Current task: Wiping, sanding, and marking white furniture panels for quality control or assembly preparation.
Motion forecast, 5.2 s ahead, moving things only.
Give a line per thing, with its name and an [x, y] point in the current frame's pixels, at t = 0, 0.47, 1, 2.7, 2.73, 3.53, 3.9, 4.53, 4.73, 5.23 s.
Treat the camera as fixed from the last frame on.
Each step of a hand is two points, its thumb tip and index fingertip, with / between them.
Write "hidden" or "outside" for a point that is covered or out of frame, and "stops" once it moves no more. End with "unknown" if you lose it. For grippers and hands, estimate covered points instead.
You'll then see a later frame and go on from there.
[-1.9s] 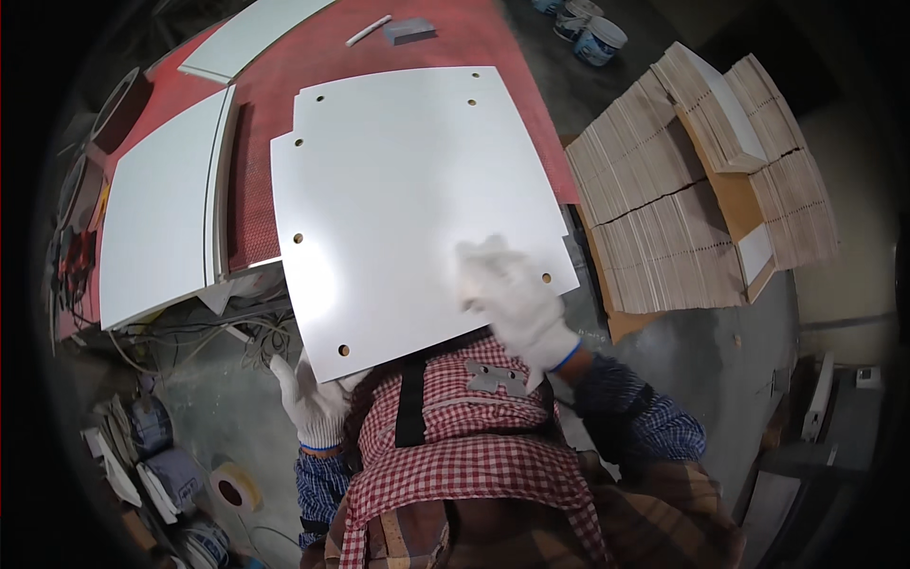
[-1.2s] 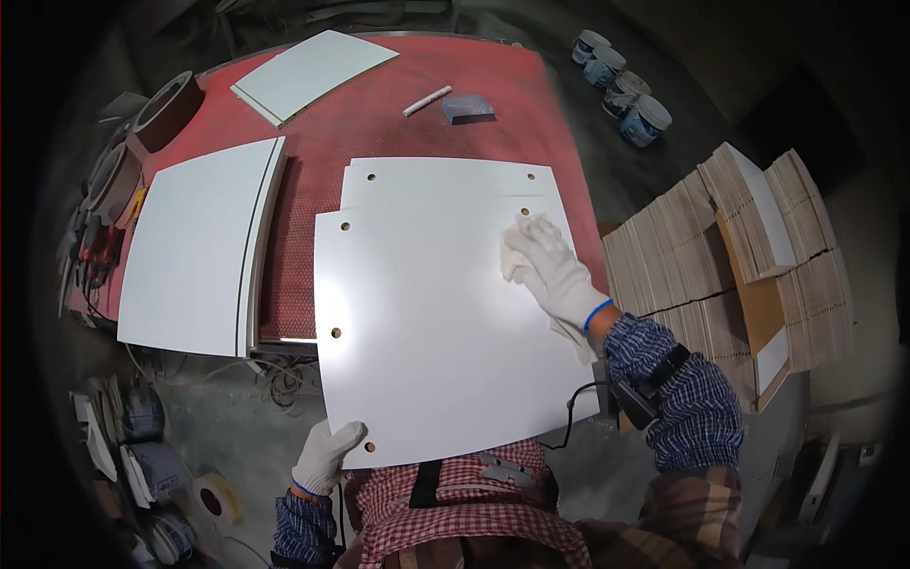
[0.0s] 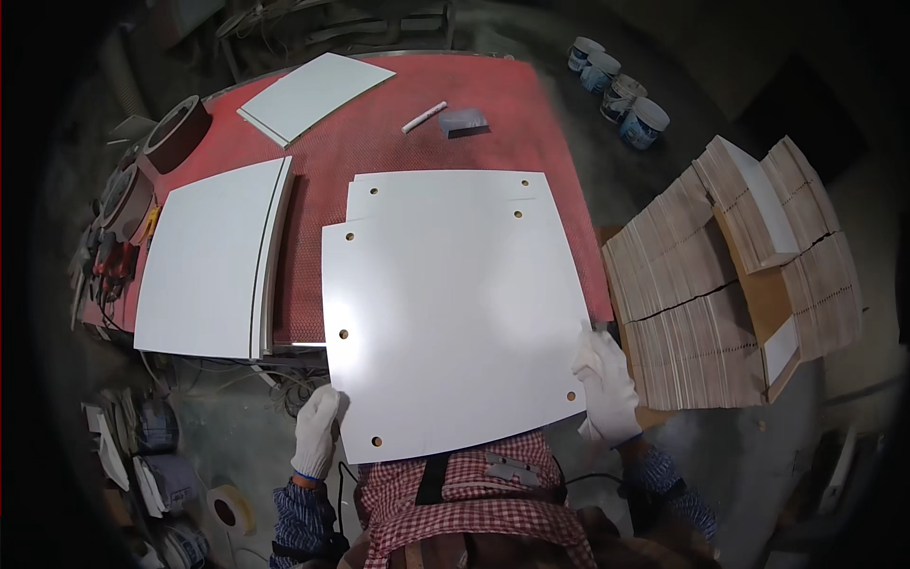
white wiping cloth: [597, 373] [617, 421] [699, 239] [453, 403] [448, 398] [329, 265] [392, 410] [371, 337] [350, 278] [538, 277]
white panel with drilled holes: [458, 336] [466, 341] [456, 198] [453, 319] [445, 318] [434, 333] [441, 333] [444, 323] [446, 318] [441, 326]
left hand: [326, 389]/[345, 388] [329, 384]/[338, 362] [250, 267]/[278, 256] [383, 424]/[400, 432] [400, 432]/[417, 435] [420, 447]/[444, 452] [320, 434]/[404, 417] [413, 450]/[426, 447] [415, 450]/[427, 450] [416, 445]/[429, 438]
right hand: [583, 368]/[592, 336] [637, 376]/[626, 357] [732, 202]/[706, 188] [454, 436]/[433, 401] [455, 434]/[433, 398] [325, 308]/[306, 284] [401, 462]/[364, 449] [362, 405]/[329, 379] [335, 323]/[318, 302] [535, 297]/[530, 261]

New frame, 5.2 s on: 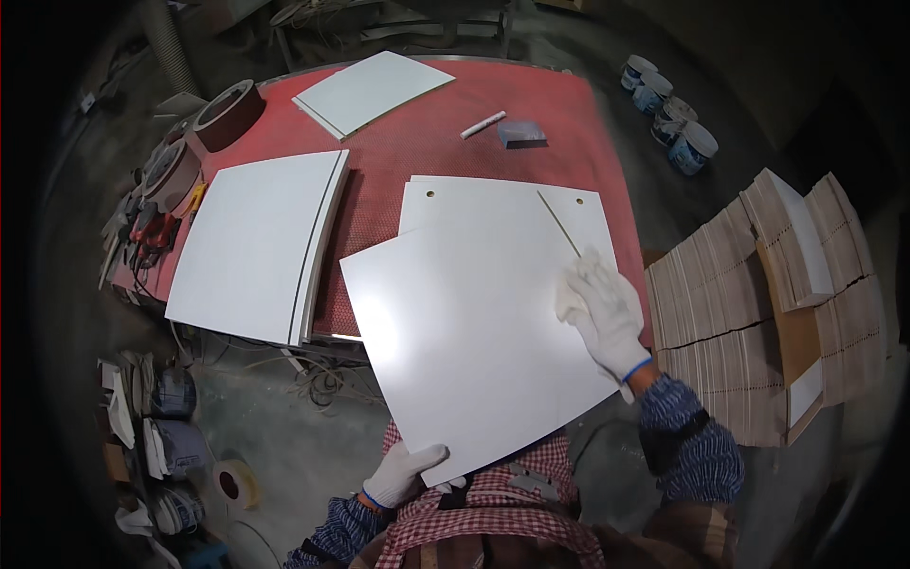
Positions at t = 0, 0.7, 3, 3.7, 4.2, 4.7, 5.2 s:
white wiping cloth: [580, 296] [584, 454] [544, 455] [646, 372] [625, 417] [604, 410] [571, 350]
white panel with drilled holes: [481, 334] [494, 327] [491, 308] [442, 273] [477, 331] [481, 275] [484, 207]
left hand: [441, 448]/[454, 443] [412, 391]/[411, 382] [453, 429]/[459, 419] [371, 383]/[384, 375] [311, 240]/[332, 240] [247, 157]/[232, 115] [424, 376]/[425, 328]
right hand: [575, 315]/[573, 279] [601, 429]/[595, 410] [569, 418]/[542, 413] [659, 341]/[654, 329] [608, 381]/[590, 363] [629, 343]/[607, 325] [599, 292]/[576, 284]

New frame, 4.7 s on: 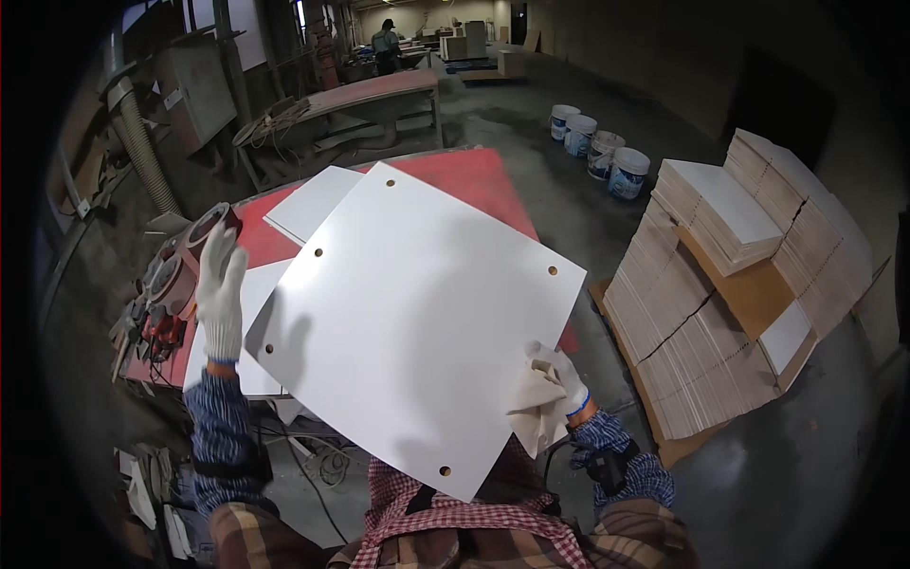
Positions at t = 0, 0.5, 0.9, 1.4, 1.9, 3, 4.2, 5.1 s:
white wiping cloth: [535, 407] [495, 365] [458, 338] [494, 377] [491, 348] [481, 370] [557, 320] [478, 278]
white panel with drilled holes: [415, 324] [399, 273] [354, 215] [319, 188] [321, 201] stops
left hand: [239, 256]/[225, 230] [359, 381]/[364, 357] [301, 266]/[320, 264] [293, 215]/[299, 216] [301, 233]/[304, 247] [314, 227]/[305, 207] [360, 408]/[368, 413] [372, 419]/[386, 427]
right hand: [532, 344]/[520, 338] [501, 312]/[486, 312] [461, 287]/[449, 296] [500, 358]/[496, 359] [493, 340]/[488, 346] [478, 340]/[483, 341] [554, 316]/[563, 315] [470, 287]/[467, 275]

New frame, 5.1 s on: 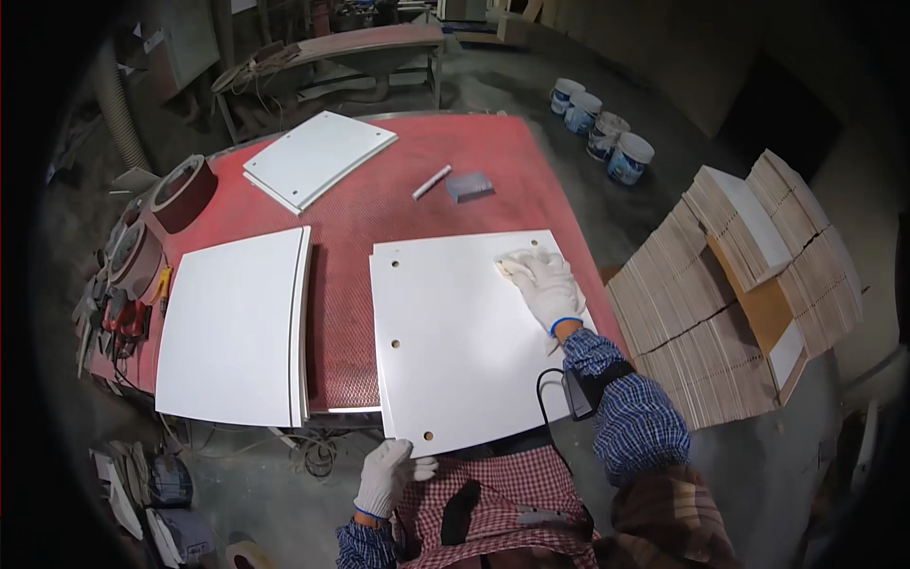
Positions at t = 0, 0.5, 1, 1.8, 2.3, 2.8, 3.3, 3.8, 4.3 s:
white wiping cloth: [523, 270] [468, 275] [387, 328] [480, 270] [424, 264] [409, 390] [499, 362] [536, 341] [570, 359]
white panel with drilled holes: [476, 339] [476, 332] [510, 321] [479, 333] [486, 336] [486, 325] [461, 318] stops
left hand: [403, 437]/[416, 443] [425, 423]/[441, 424] [430, 419]/[445, 421] [421, 428]/[435, 430] [425, 432]/[439, 433] [344, 433]/[410, 415] [399, 413]/[419, 416] [417, 419]/[428, 412] [400, 421]/[416, 417]
right hand: [515, 281]/[508, 265] [496, 273]/[477, 252] [385, 331]/[381, 316] [463, 267]/[473, 252] [393, 274]/[388, 264] [379, 425]/[368, 407] [451, 367]/[465, 340] [499, 341]/[515, 319] [536, 352]/[545, 338]

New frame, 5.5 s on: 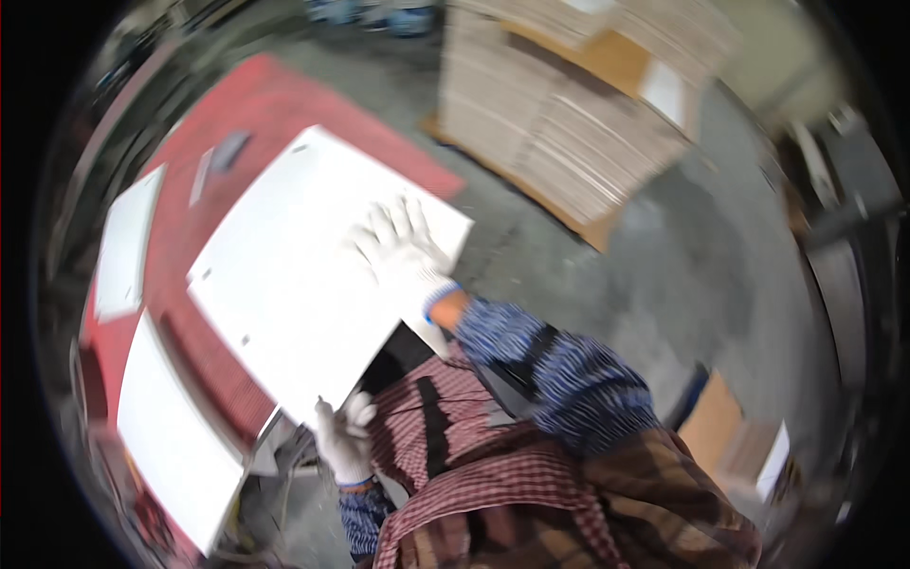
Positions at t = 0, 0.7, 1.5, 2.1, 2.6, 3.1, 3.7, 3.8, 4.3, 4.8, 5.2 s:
white wiping cloth: [395, 256] [421, 178] [219, 250] [298, 420] [268, 365] [239, 224] [317, 334] [315, 393] [447, 227] [568, 309] [449, 87]
white panel with drilled holes: [324, 270] [301, 275] [284, 289] [269, 309] [260, 291] [293, 295] [315, 267] [310, 269] [301, 277] [345, 344] [187, 252]
left hand: [313, 400]/[324, 384] [322, 403]/[337, 390] [339, 400]/[364, 386] [363, 397]/[353, 372] [332, 388]/[347, 367] [338, 413]/[349, 391] [301, 418]/[327, 382] [283, 452]/[304, 406] [304, 422]/[324, 405] [341, 518]/[320, 488] unknown
right hand: [356, 266]/[352, 232] [427, 184]/[420, 161] [223, 255]/[208, 237] [312, 409]/[285, 421] [294, 372]/[263, 370] [237, 238]/[225, 225] [334, 376]/[305, 354] [325, 438]/[293, 414] [448, 225]/[435, 199] [525, 258]/[515, 255] [455, 24]/[433, 8]

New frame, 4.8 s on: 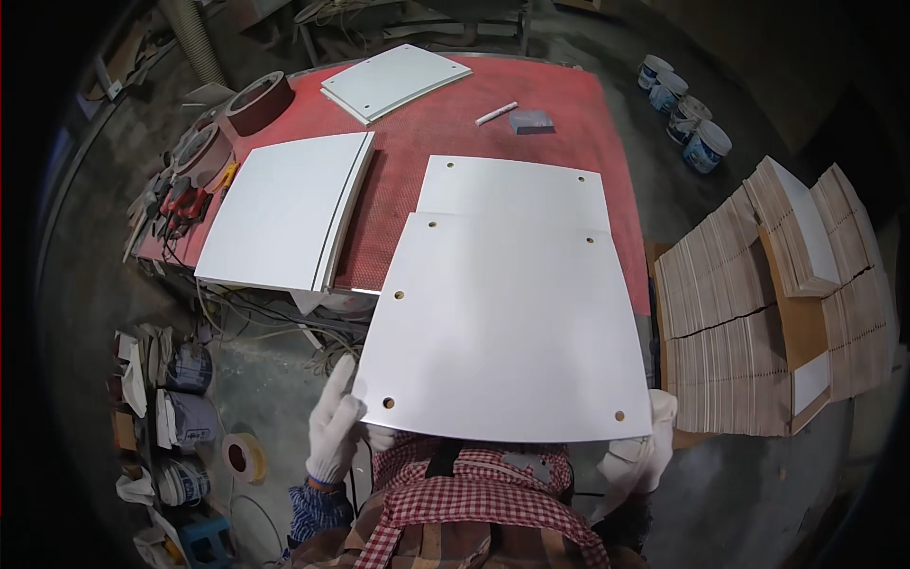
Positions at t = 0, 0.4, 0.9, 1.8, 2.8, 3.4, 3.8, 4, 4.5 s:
white wiping cloth: [626, 462] [713, 270] [608, 237] [534, 290] [468, 359] [489, 387] [517, 289] [453, 327] [528, 239]
white panel with drilled holes: [505, 327] [544, 186] [496, 195] [498, 269] [493, 273] [468, 274] [461, 263] [485, 252] [485, 263]
left hand: [352, 395]/[359, 365] [280, 132]/[315, 146] [393, 185]/[400, 181] [367, 325]/[395, 346] [343, 322]/[415, 333] [362, 328]/[432, 327] [449, 353]/[462, 348] [454, 355]/[452, 335] [437, 356]/[443, 344]
right hand: [643, 407]/[637, 400] [752, 236]/[749, 209] [625, 207]/[624, 194] [490, 299]/[495, 263] [455, 355]/[433, 337] [460, 385]/[431, 374] [491, 279]/[473, 259] [426, 342]/[403, 331] [540, 156]/[535, 129]

